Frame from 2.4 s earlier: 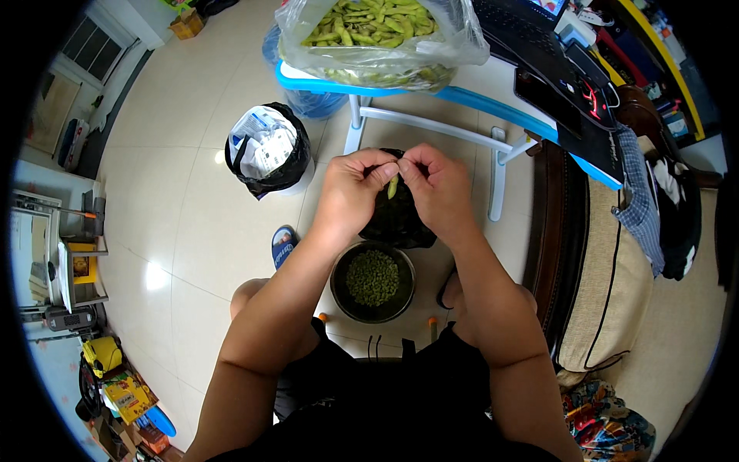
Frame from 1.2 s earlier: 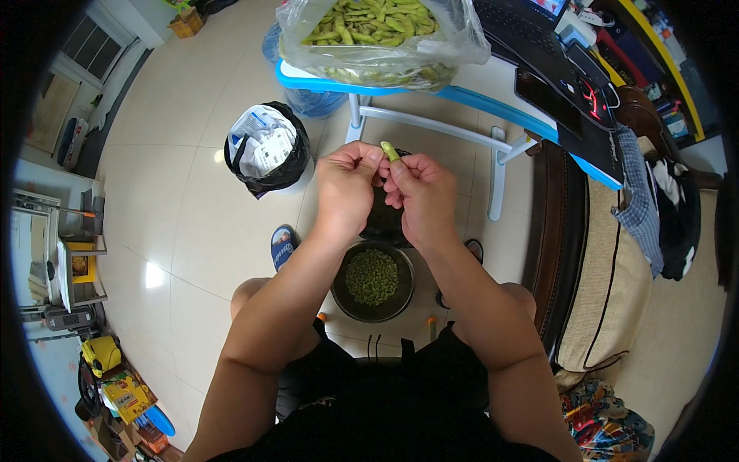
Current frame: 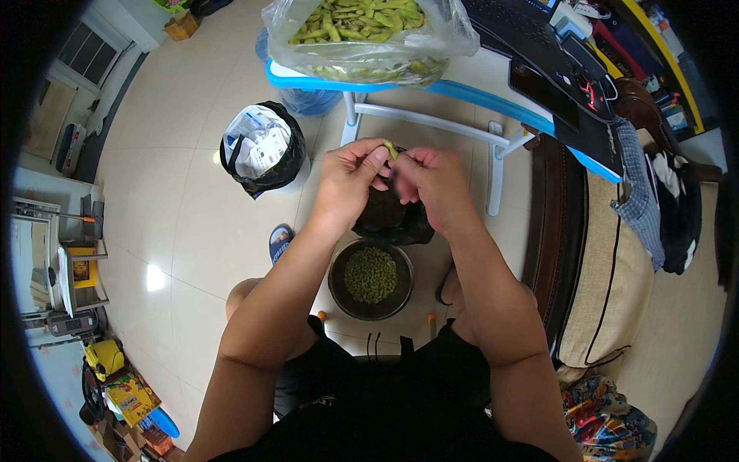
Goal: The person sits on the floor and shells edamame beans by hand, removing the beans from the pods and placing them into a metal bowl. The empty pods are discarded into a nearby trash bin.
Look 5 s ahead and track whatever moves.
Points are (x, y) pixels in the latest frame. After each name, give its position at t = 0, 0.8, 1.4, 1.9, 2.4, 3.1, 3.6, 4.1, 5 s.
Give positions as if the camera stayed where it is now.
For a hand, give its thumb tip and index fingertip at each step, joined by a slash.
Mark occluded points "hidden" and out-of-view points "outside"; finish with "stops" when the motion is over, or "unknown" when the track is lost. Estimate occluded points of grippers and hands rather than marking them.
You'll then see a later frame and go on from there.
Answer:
left hand: (383, 151)/(391, 147) (378, 148)/(386, 151) (377, 145)/(387, 146) (381, 151)/(388, 147) (383, 152)/(391, 158) (394, 217)/(391, 203) (385, 171)/(390, 161) (388, 167)/(395, 164) (380, 159)/(390, 158)

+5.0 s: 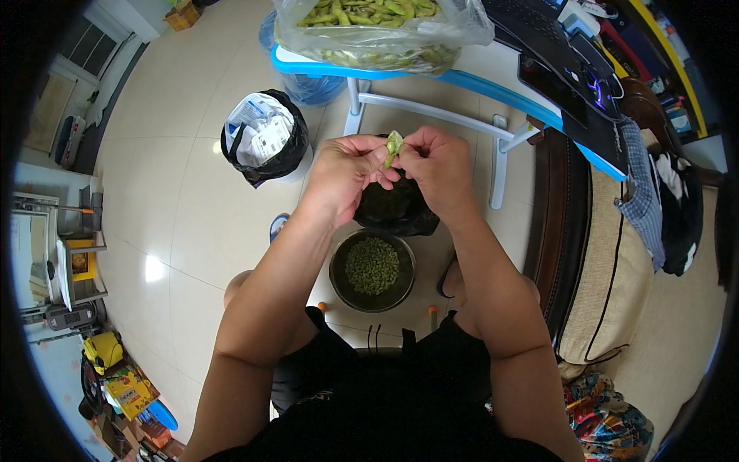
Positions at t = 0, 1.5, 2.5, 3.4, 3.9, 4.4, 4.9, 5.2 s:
green edamame pod: (393, 148) (385, 150) (380, 139) (383, 156) (383, 154) (381, 147) (391, 145) (388, 150)
right hand: (400, 150)/(402, 154) (394, 151)/(399, 159) (384, 157)/(396, 162) (386, 178)/(394, 177) (387, 171)/(396, 171) (397, 158)/(402, 161) stops

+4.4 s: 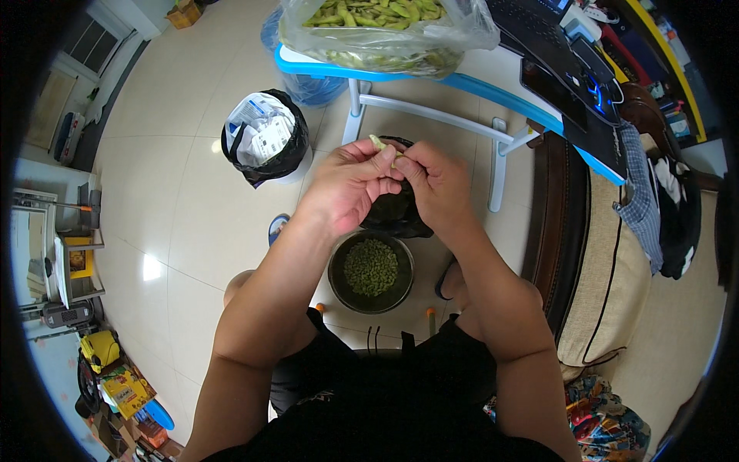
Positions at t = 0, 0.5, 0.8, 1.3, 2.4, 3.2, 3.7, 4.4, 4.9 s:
green edamame pod: (383, 149) (394, 147) (390, 152) (394, 160) hidden hidden hidden hidden hidden
green edamame pod: hidden hidden hidden hidden hidden hidden hidden (398, 131) (386, 172)
left hand: (389, 147)/(400, 147) (380, 142)/(387, 145) (383, 145)/(390, 148) (387, 148)/(397, 153) (368, 276)/(366, 276) (408, 254)/(396, 247) (410, 241)/(397, 233) (391, 146)/(395, 141) (390, 159)/(394, 163)
right hand: (399, 160)/(403, 163) (403, 158)/(410, 163) (401, 160)/(406, 163) (400, 155)/(408, 157) (403, 153)/(406, 146) (362, 16)/(365, 13) (371, 8)/(385, 3) (411, 113)/(416, 116) (400, 156)/(398, 154)

